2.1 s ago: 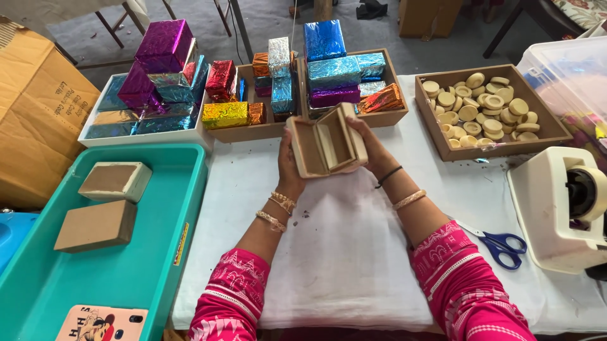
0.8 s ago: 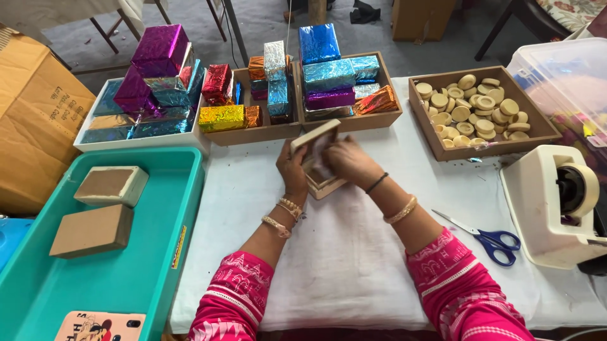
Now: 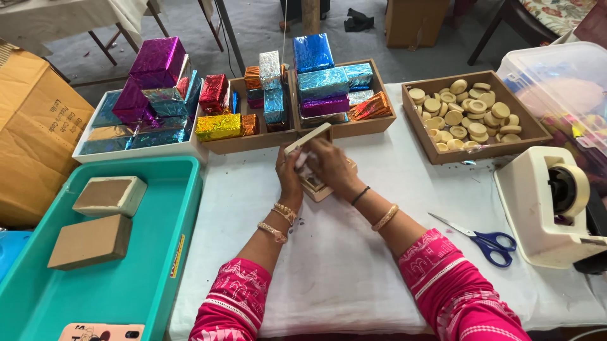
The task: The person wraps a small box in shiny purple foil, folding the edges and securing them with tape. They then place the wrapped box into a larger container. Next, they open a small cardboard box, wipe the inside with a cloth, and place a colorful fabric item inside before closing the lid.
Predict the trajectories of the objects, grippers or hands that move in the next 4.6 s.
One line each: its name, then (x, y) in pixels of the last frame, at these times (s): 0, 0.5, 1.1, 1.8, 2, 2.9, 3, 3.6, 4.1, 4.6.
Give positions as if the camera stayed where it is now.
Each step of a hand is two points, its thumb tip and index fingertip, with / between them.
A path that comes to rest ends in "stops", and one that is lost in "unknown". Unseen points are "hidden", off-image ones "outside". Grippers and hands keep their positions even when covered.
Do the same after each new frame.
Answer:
small hinged cardboard box: (315, 165) (314, 165) (313, 153) (317, 157) (319, 154) (321, 161) (321, 159) (318, 163) (341, 160) (323, 165)
pale pink wiping cloth: (303, 163) (306, 170) (304, 177) (305, 169) (308, 171) (339, 147) (337, 144) (378, 156) (415, 172) (415, 172)
left hand: (293, 150)/(297, 144) (293, 147)/(296, 147) (293, 143)/(299, 139) (296, 142)/(301, 139) (296, 142)/(301, 139) (297, 142)/(302, 140) (296, 141)/(301, 141) (306, 145)/(291, 135) (341, 163)/(339, 153) (368, 189)/(382, 165)
right hand: (312, 152)/(310, 147) (316, 164)/(311, 154) (314, 187)/(307, 182) (311, 187)/(314, 191) (311, 182)/(315, 185) (334, 147)/(339, 141) (335, 144)/(336, 134) (386, 145)/(385, 144) (428, 105)/(434, 102) (568, 118)/(580, 94)

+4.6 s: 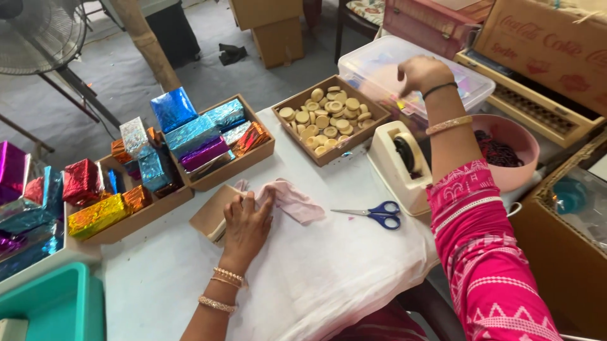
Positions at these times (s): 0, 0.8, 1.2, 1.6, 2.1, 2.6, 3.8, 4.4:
yellow and pink floral fabric item: hidden (400, 96) (400, 96) (397, 100) (395, 98) (398, 98) (291, 181) (296, 193)
clear plastic storage box lid: (408, 78) (415, 64) (419, 60) (419, 59) (422, 58) (418, 59) (413, 79) (413, 79)
left hand: (268, 217)/(270, 191) (332, 154)/(330, 151) (393, 111)/(396, 102) (398, 106)/(393, 93) (386, 104)/(391, 90) (391, 95)/(389, 96) (271, 155)/(279, 158) (290, 194)/(277, 169)
right hand: (399, 97)/(399, 76) (421, 107)/(415, 85) (422, 107)/(415, 85) (418, 108)/(413, 84) (432, 118)/(411, 86) (421, 111)/(419, 81) (338, 148)/(332, 122) (303, 175)/(296, 169)

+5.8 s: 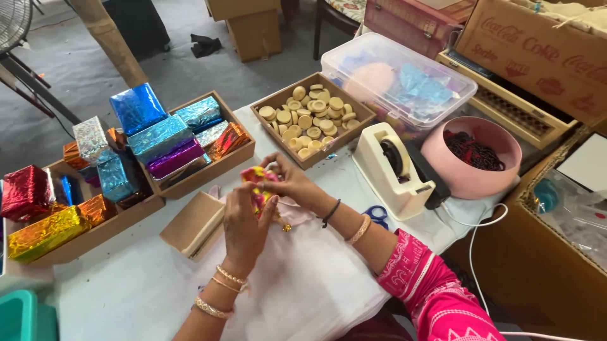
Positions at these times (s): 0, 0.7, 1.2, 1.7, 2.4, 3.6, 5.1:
yellow and pink floral fabric item: (261, 188) (265, 190) (253, 190) (259, 190) (270, 199) (278, 181) (280, 166)
left hand: (275, 198)/(254, 185) (262, 195)/(261, 196) (254, 186)/(261, 183) (248, 184)/(254, 196) (267, 195)/(264, 201) (263, 190)/(258, 175) (264, 194)/(250, 175)
right hand: (261, 182)/(264, 166) (265, 192)/(256, 167) (256, 188)/(245, 169) (268, 178)/(266, 168) (285, 214)/(284, 212) (283, 184)/(277, 168) (290, 167)/(287, 152)

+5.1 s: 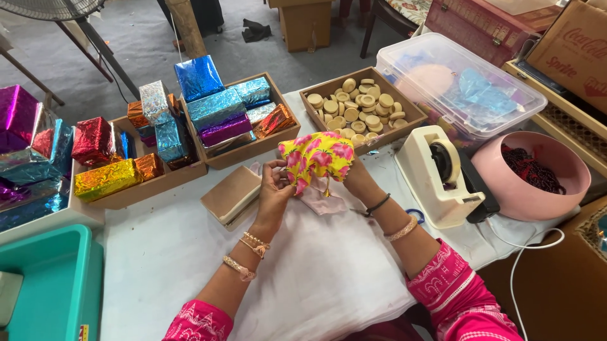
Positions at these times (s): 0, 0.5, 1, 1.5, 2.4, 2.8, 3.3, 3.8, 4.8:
yellow and pink floral fabric item: (317, 159) (315, 169) (313, 180) (314, 182) (313, 182) (311, 196) (307, 195) (322, 175) (306, 178)
left hand: (298, 184)/(287, 163) (299, 191)/(295, 169) (298, 197)/(298, 173) (301, 199)/(296, 172) (294, 203)/(292, 190) (303, 183)/(299, 171) (300, 176)/(294, 174) (304, 173)/(303, 171) (292, 179)/(283, 154)
right hand: (326, 162)/(325, 146) (317, 171)/(315, 156) (316, 190)/(311, 178) (317, 197)/(306, 184) (329, 165)/(327, 163) (318, 179)/(312, 172) (313, 171)/(316, 161) (337, 148)/(334, 138) (323, 152)/(331, 139)

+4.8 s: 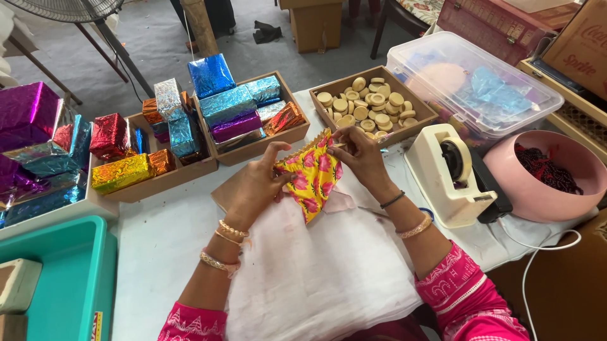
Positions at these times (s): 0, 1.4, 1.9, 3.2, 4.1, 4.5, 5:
small hinged cardboard box: (229, 192) (229, 192) (229, 192) (229, 192) (229, 192) (244, 200) (231, 195)
yellow and pink floral fabric item: (311, 175) (311, 171) (321, 177) (310, 180) (305, 181) (308, 177) (297, 184)
left hand: (297, 176)/(288, 151) (302, 177)/(307, 170) (319, 193)/(302, 161) (299, 173)/(310, 157) (301, 177)/(297, 168) (273, 187)/(254, 159) (236, 184)/(230, 164)
right hand: (329, 150)/(336, 137) (313, 167)/(316, 159) (319, 179)/(314, 163) (307, 185)/(304, 170) (308, 179)/(298, 163) (315, 171)/(308, 164) (308, 174)/(299, 168)

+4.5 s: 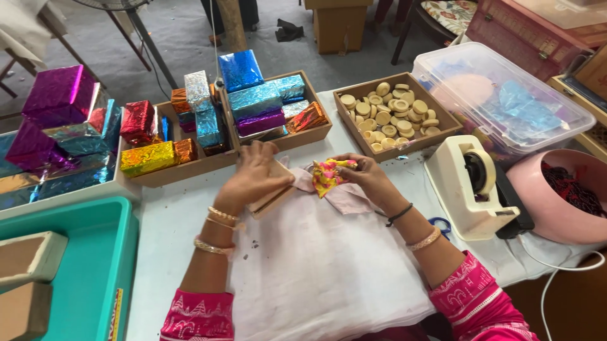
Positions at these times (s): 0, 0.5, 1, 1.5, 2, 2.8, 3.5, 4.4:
small hinged cardboard box: (271, 192) (261, 185) (258, 181) (258, 181) (260, 173) (268, 181) (263, 180) (259, 182)
yellow and pink floral fabric item: (329, 175) (318, 181) (268, 180) (267, 187) (270, 185) (275, 180) (278, 181) (258, 189)
left hand: (294, 182)/(277, 153) (258, 176)/(253, 156) (260, 164)/(256, 156) (260, 164)/(256, 159) (274, 192)/(270, 182) (276, 202)/(273, 190) (277, 206)/(271, 189) (235, 201)/(233, 202)
right hand: (337, 169)/(330, 162) (330, 172)/(321, 166) (272, 171)/(270, 164) (275, 175)/(276, 169) (275, 179)/(273, 175) (284, 171)/(283, 163) (283, 182)/(271, 174) (271, 191)/(268, 184)

